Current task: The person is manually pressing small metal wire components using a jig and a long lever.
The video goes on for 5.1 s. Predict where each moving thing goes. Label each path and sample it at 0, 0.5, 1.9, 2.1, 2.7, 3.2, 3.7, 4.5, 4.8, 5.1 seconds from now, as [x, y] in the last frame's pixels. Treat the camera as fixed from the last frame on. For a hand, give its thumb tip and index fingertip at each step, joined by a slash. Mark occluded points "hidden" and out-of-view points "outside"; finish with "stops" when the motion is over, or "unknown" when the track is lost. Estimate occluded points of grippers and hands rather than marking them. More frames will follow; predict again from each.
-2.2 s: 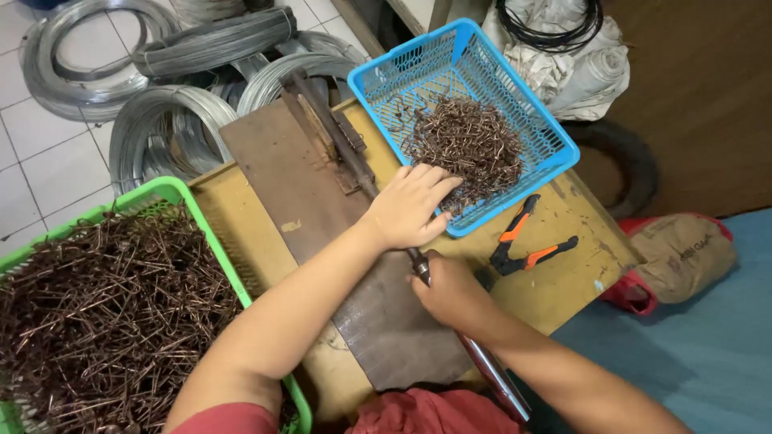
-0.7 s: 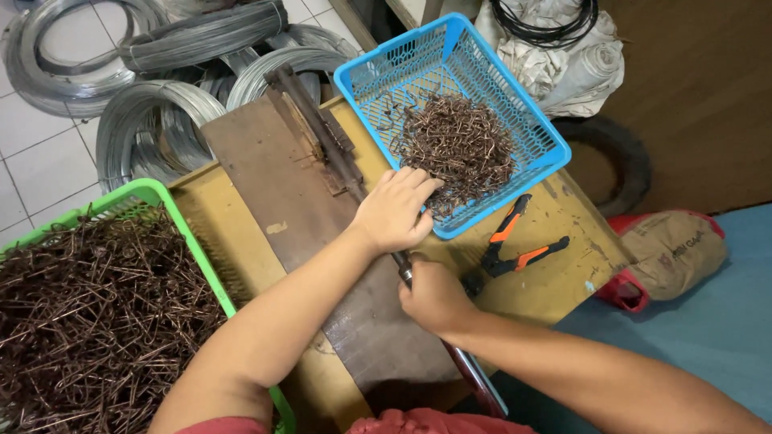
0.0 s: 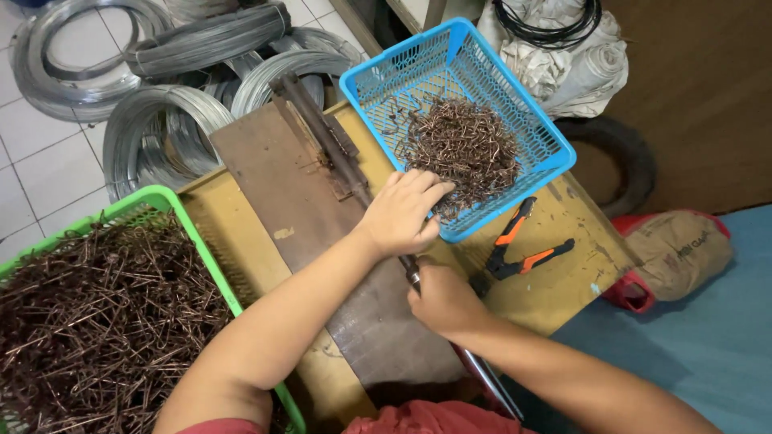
left hand: [439, 223]/[450, 191] [440, 224]/[447, 195] [438, 219]/[450, 189] [441, 219]/[452, 189] [442, 222]/[447, 196] [417, 206]/[418, 182] [317, 167]/[318, 164] [314, 167]/[316, 168] stops
right hand: [415, 283]/[420, 281] [414, 281]/[421, 281] [400, 284]/[406, 289] [403, 282]/[410, 284] [400, 290]/[407, 287] [406, 287]/[411, 289] [402, 287]/[409, 287] [408, 283]/[417, 284] stops

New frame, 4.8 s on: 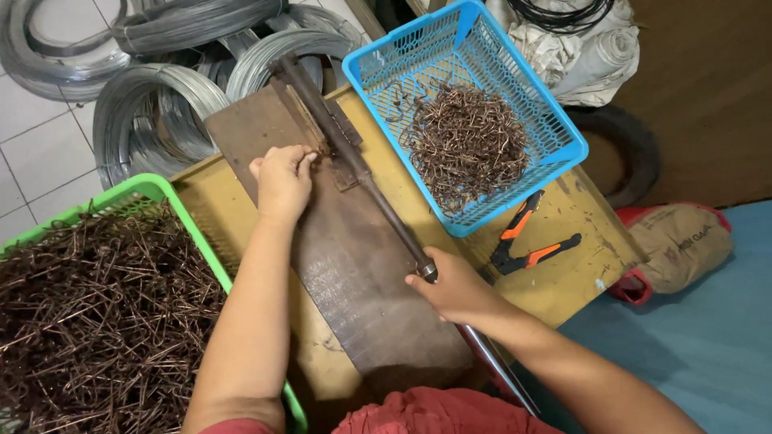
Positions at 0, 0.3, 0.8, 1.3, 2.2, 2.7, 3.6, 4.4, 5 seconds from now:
left hand: [313, 156]/[315, 160] [311, 156]/[315, 160] [310, 156]/[316, 160] [300, 153]/[296, 146] [440, 202]/[438, 163] [438, 201]/[435, 164] [331, 166]/[306, 149] [314, 150]/[318, 158] [314, 152]/[320, 158]
right hand: [410, 280]/[420, 281] [409, 281]/[418, 281] [409, 281]/[417, 281] [405, 275]/[415, 266] [402, 291]/[405, 277] [407, 285]/[410, 281] [406, 282]/[413, 287] [407, 276]/[407, 240] [408, 274]/[409, 238]

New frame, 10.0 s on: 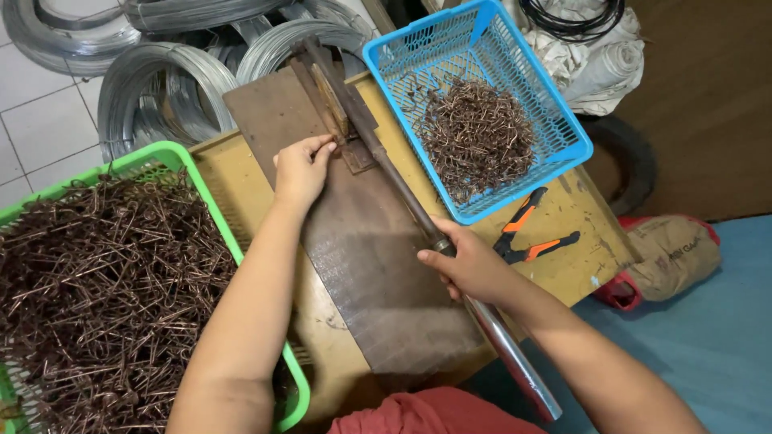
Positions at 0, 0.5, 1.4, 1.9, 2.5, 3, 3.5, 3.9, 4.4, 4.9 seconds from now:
right hand: [422, 255]/[422, 217] [423, 254]/[424, 217] [423, 256]/[423, 216] [421, 255]/[421, 219] [425, 256]/[425, 219] [423, 257]/[429, 218] [416, 265]/[424, 225] [411, 267]/[416, 230] [415, 263]/[416, 231] [404, 271]/[413, 257]

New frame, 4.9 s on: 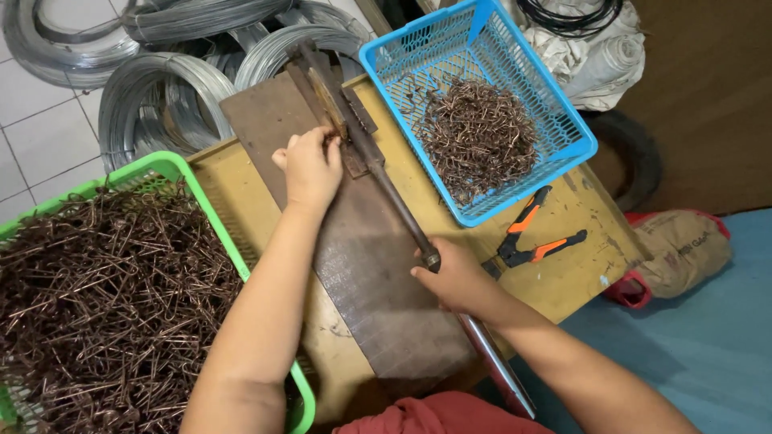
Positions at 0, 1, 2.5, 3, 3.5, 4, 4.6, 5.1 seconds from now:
bent copper wire piece: [338, 135] [325, 145] [325, 145] [323, 142] [336, 144] [363, 238] [428, 89] hidden
left hand: [338, 140]/[333, 133] [437, 188]/[439, 149] [430, 189]/[441, 145] [321, 152]/[316, 135] [330, 148]/[333, 144] [348, 236]/[356, 238] [440, 112]/[419, 90] [323, 288]/[308, 263]
right hand: [408, 277]/[416, 262] [417, 269]/[425, 268] [413, 264]/[422, 266] [410, 272]/[410, 228] [420, 261]/[420, 213] [424, 262]/[421, 215] [420, 267]/[419, 225] [418, 269]/[419, 224]

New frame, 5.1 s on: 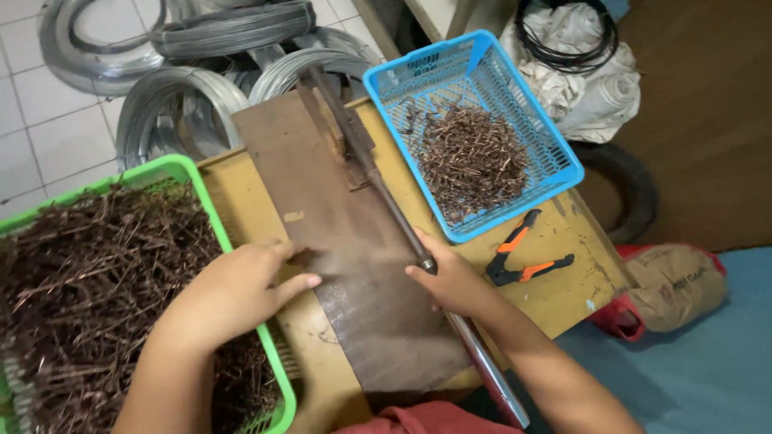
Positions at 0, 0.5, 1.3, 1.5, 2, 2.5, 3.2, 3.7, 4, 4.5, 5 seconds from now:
long metal press lever: [421, 253] [414, 255] [412, 253] [412, 253] [413, 255] [414, 255] [422, 253] [436, 234] [434, 238] [432, 239] [430, 243]
bent copper wire piece: hidden hidden hidden hidden hidden [160, 247] [328, 200] [341, 162] [338, 163] [337, 160] [341, 157]
left hand: [313, 279]/[301, 258] [238, 271]/[217, 256] [206, 271]/[201, 264] [209, 270]/[199, 263] [202, 268]/[199, 264] [150, 268]/[154, 257] [324, 202]/[324, 190] [329, 159]/[316, 164] [326, 159]/[313, 164] [325, 153]/[311, 158] [325, 150]/[325, 152]
right hand: [405, 272]/[410, 231] [403, 274]/[406, 233] [403, 273]/[407, 237] [405, 274]/[408, 238] [403, 274]/[408, 240] [404, 272]/[406, 237] [411, 273]/[414, 232] [423, 249]/[423, 205] [421, 255]/[423, 206] [420, 257]/[419, 210] [416, 261]/[416, 214]

